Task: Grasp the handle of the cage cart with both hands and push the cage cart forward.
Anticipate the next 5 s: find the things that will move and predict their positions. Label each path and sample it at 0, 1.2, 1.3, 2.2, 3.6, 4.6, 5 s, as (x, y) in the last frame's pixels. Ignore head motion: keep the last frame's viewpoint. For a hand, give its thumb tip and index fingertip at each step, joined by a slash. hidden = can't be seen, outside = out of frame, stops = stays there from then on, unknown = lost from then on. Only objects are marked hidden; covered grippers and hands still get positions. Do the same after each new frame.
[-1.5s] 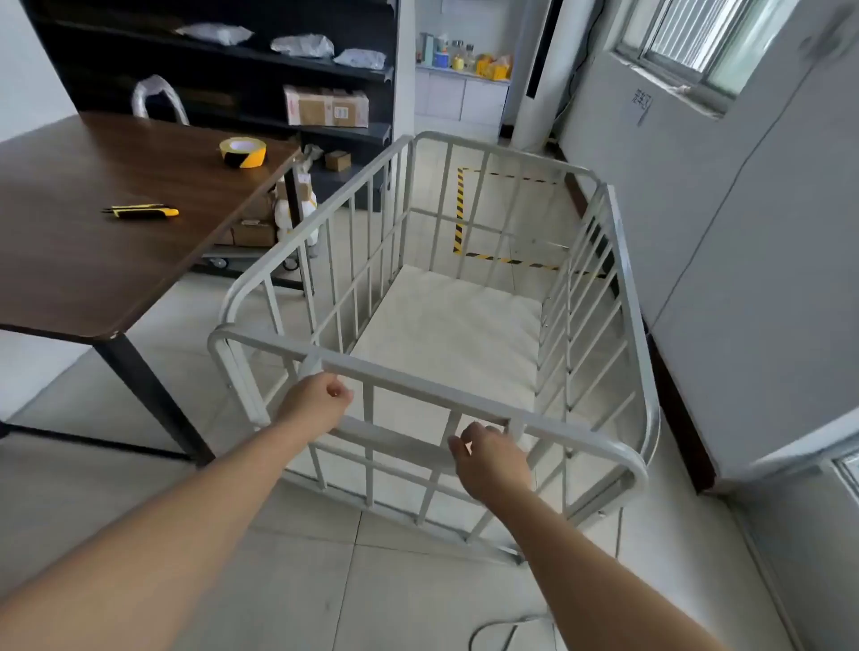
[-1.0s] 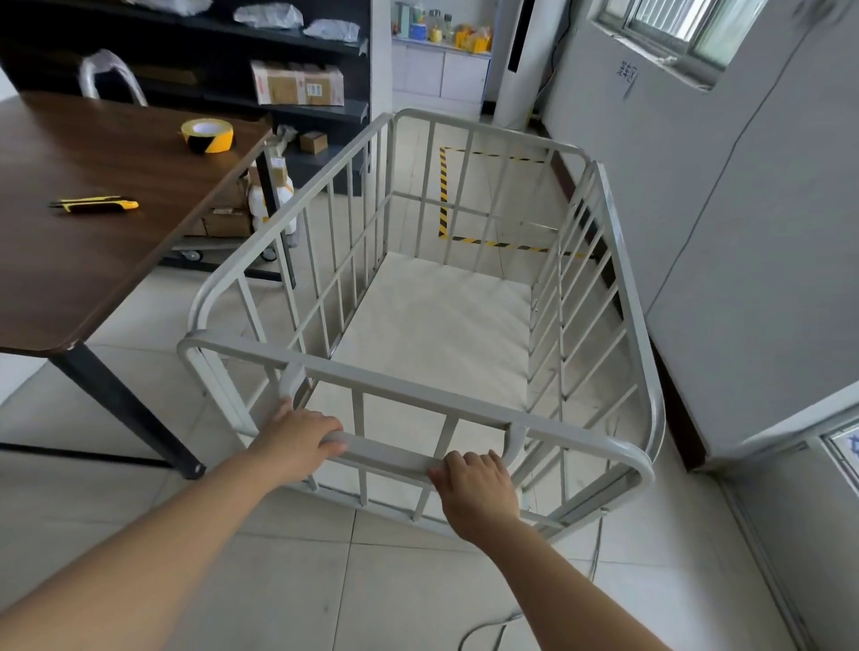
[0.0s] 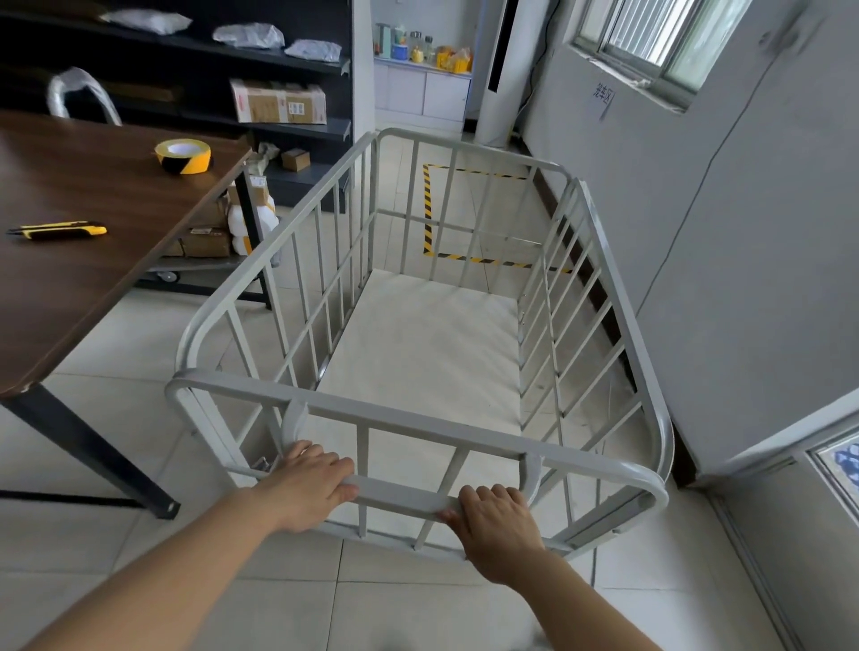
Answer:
white metal cage cart: (432, 362) (451, 256) (451, 251) (421, 198) (430, 148) (449, 119) (461, 117)
left hand: (355, 480)/(343, 483) (394, 330)/(382, 338) (393, 322)/(381, 329) (381, 249)/(371, 255) (392, 181)/(385, 187) (413, 151)/(407, 155) (423, 142)/(418, 145)
right hand: (453, 509)/(462, 500) (465, 330)/(468, 346) (462, 320)/(466, 338) (426, 246)/(440, 265) (425, 177)/(436, 199) (443, 140)/(450, 163) (451, 144)/(460, 157)

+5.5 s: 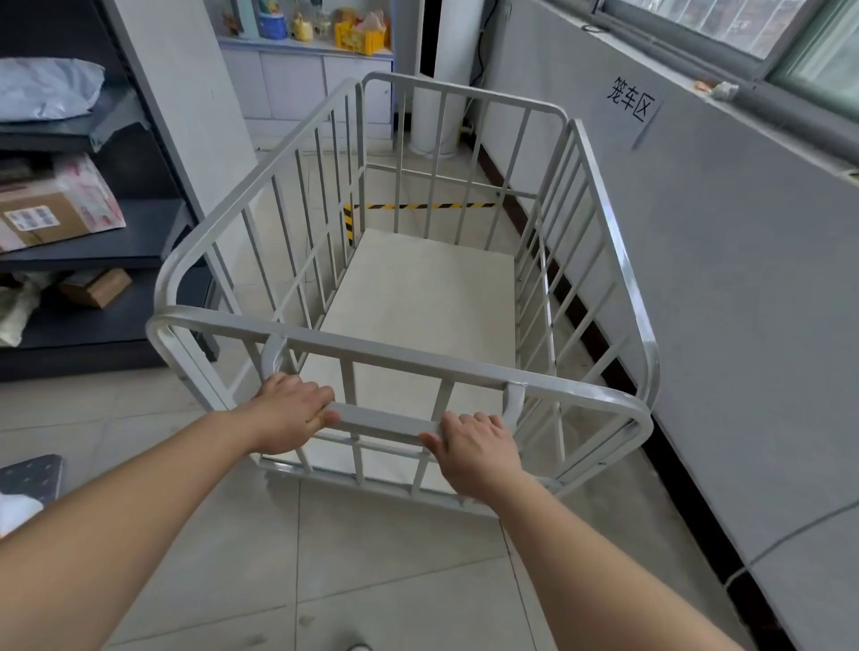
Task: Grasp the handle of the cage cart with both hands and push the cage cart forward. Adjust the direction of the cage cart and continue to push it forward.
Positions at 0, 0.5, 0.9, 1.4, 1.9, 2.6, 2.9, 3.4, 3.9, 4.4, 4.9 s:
white metal cage cart: (421, 311) (439, 256) (473, 228) (490, 200) (489, 173) (500, 162) (507, 160) (530, 161) (531, 163) (519, 164) (543, 163)
left hand: (336, 408)/(322, 412) (377, 336)/(363, 342) (413, 298)/(400, 305) (444, 264)/(432, 271) (457, 235)/(444, 242) (453, 222)/(443, 226) (477, 205)/(468, 220) (534, 216)/(520, 197) (533, 203)/(508, 198) (508, 200)/(488, 204) (577, 199)/(561, 215)
right hand: (421, 426)/(447, 434) (451, 347)/(470, 358) (482, 304)/(496, 316) (515, 255)/(515, 277) (520, 219)/(520, 242) (508, 220)/(515, 235) (512, 219)/(518, 235) (578, 198)/(570, 207) (604, 205)/(598, 207) (595, 201)/(588, 206) (590, 198)/(582, 204)

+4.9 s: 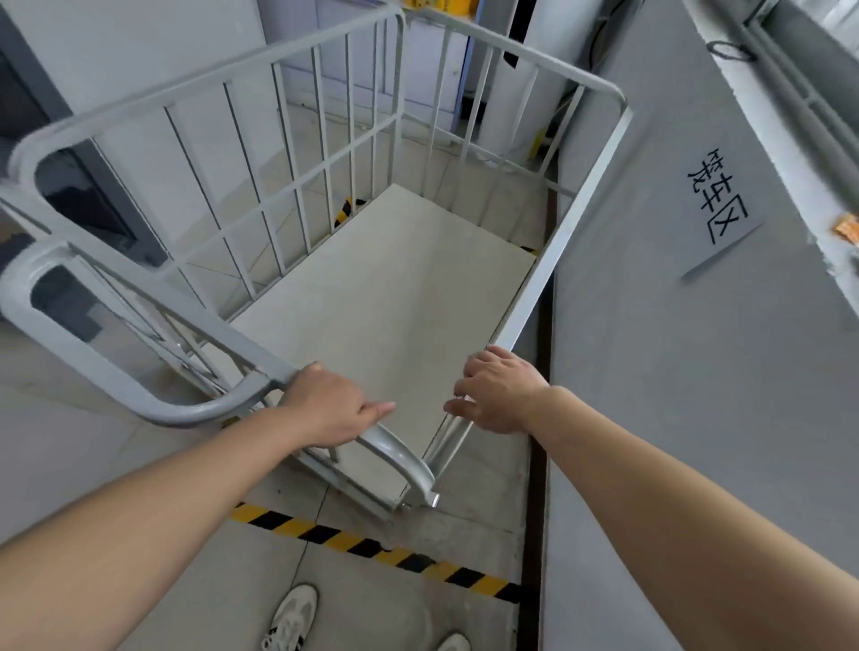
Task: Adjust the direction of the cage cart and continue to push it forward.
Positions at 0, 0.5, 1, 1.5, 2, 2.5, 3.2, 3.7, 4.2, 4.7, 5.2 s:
white metal cage cart: (378, 302) (407, 314) (399, 313) (396, 298) (401, 298) (403, 302) (339, 291) (235, 260) (172, 209) (146, 162) (119, 147)
left hand: (398, 401)/(345, 423) (405, 437)/(341, 424) (408, 439)/(356, 426) (413, 439)/(363, 424) (415, 432)/(360, 426) (409, 432)/(368, 420) (253, 368)/(262, 322) (85, 323)/(101, 292) (61, 325)/(64, 325) (33, 325)/(40, 325) (6, 285)/(48, 304)
right hand: (442, 400)/(452, 391) (452, 400)/(461, 386) (451, 401)/(460, 386) (453, 400)/(460, 385) (454, 400)/(461, 386) (453, 398)/(461, 386) (325, 376)/(336, 373) (163, 289)/(186, 300) (64, 213)/(93, 239) (2, 183)/(25, 214) outside/(22, 210)

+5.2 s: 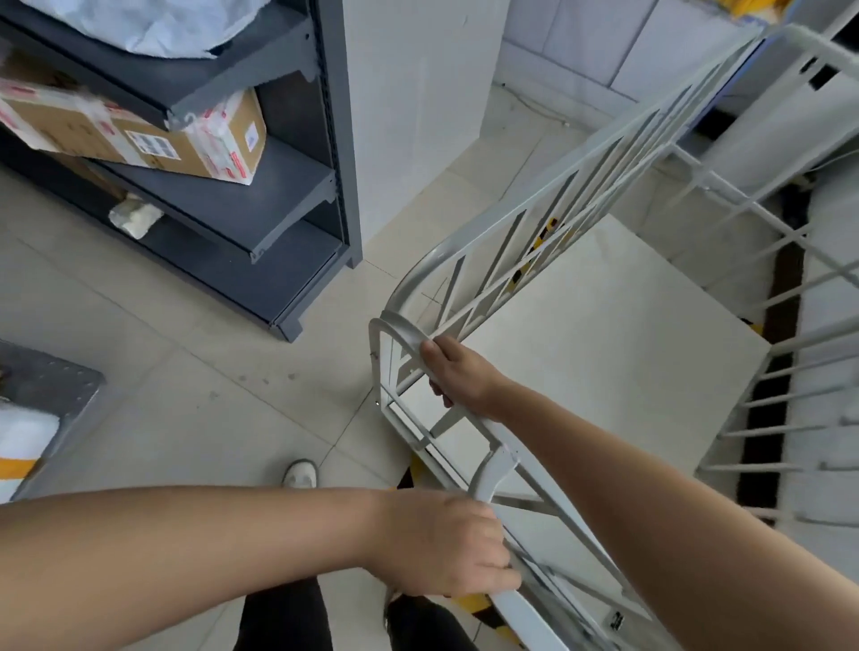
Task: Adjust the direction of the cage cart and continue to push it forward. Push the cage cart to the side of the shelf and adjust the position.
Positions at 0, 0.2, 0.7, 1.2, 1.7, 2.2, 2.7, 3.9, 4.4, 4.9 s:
white metal cage cart: (604, 349) (569, 324) (523, 300) (551, 318) (526, 254) (535, 266) (529, 269) (541, 269) (544, 272) (553, 284)
left hand: (484, 547)/(506, 561) (419, 476)/(442, 483) (404, 254)/(448, 274) (411, 304)/(444, 296) (435, 293)/(464, 297) (434, 298)/(462, 299) stops
right hand: (419, 340)/(429, 367) (423, 340)/(430, 367) (424, 320)/(418, 360) (415, 342)/(437, 395) (422, 330)/(448, 398) (450, 364)/(454, 397) (447, 365)/(453, 406) (453, 368)/(462, 405) (448, 367)/(455, 409) (455, 366)/(451, 401)

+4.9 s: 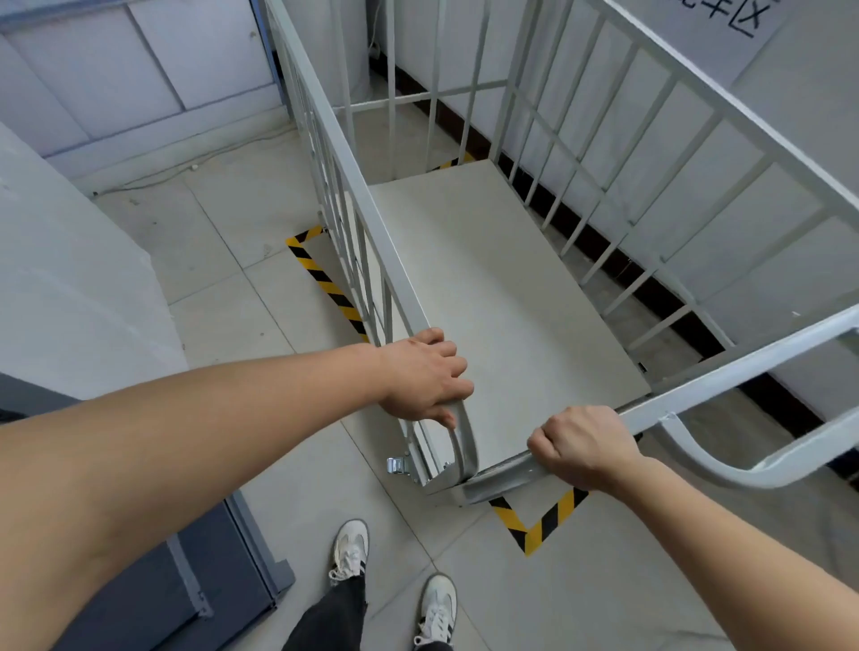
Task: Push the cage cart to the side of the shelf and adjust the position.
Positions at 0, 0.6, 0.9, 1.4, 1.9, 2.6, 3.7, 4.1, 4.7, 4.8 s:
white metal cage cart: (499, 298) (494, 313) (493, 305) (494, 284) (478, 272) (482, 267) (475, 249) (482, 255) (487, 265) (486, 264)
left hand: (463, 418)/(458, 387) (463, 416)/(457, 385) (462, 414)/(456, 383) (466, 420)/(443, 392) (484, 407)/(439, 375) (483, 411)/(442, 385) (485, 392)/(440, 365) stops
right hand: (534, 422)/(573, 441) (538, 429)/(571, 445) (538, 425)/(571, 443) (540, 431)/(576, 441) (543, 436)/(580, 454) (545, 443)/(580, 462) (543, 423)/(576, 440) stops

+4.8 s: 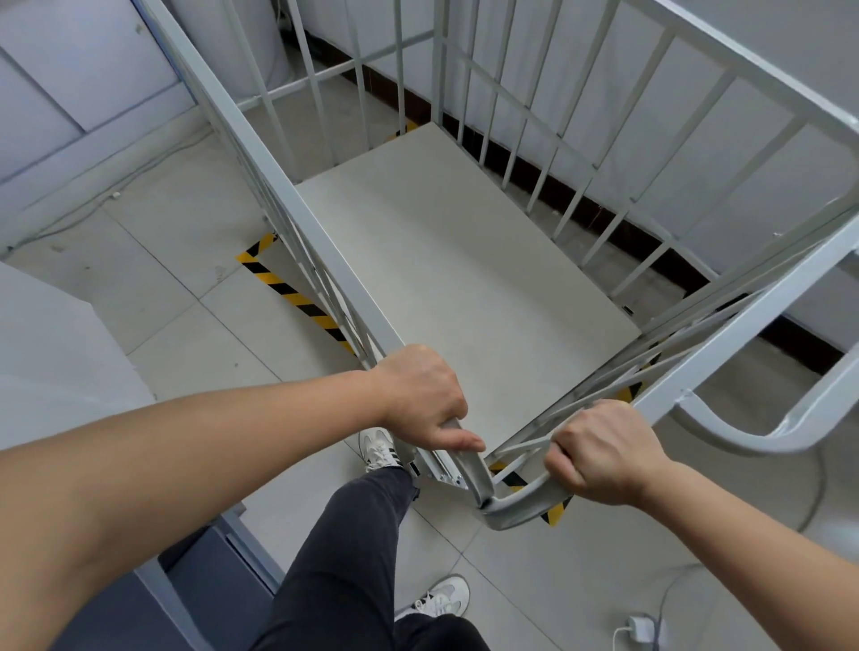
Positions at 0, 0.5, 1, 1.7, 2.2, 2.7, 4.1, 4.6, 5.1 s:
white metal cage cart: (460, 279) (457, 268) (464, 270) (468, 260) (543, 274) (604, 273) (701, 209) (697, 183) (741, 139)
left hand: (487, 433)/(432, 406) (484, 429)/(428, 404) (485, 425)/(428, 399) (483, 433)/(430, 402) (471, 397)/(435, 399) (619, 368)/(600, 401) (746, 331)/(671, 386) (746, 318)/(682, 373) (808, 248)/(767, 302)
right hand: (555, 443)/(598, 456) (554, 444)/(594, 454) (551, 438)/(594, 449) (547, 434)/(591, 448) (556, 412)/(574, 425) (706, 326)/(696, 329) (798, 279)/(804, 275) (802, 268)/(821, 255) (848, 194)/(857, 186)

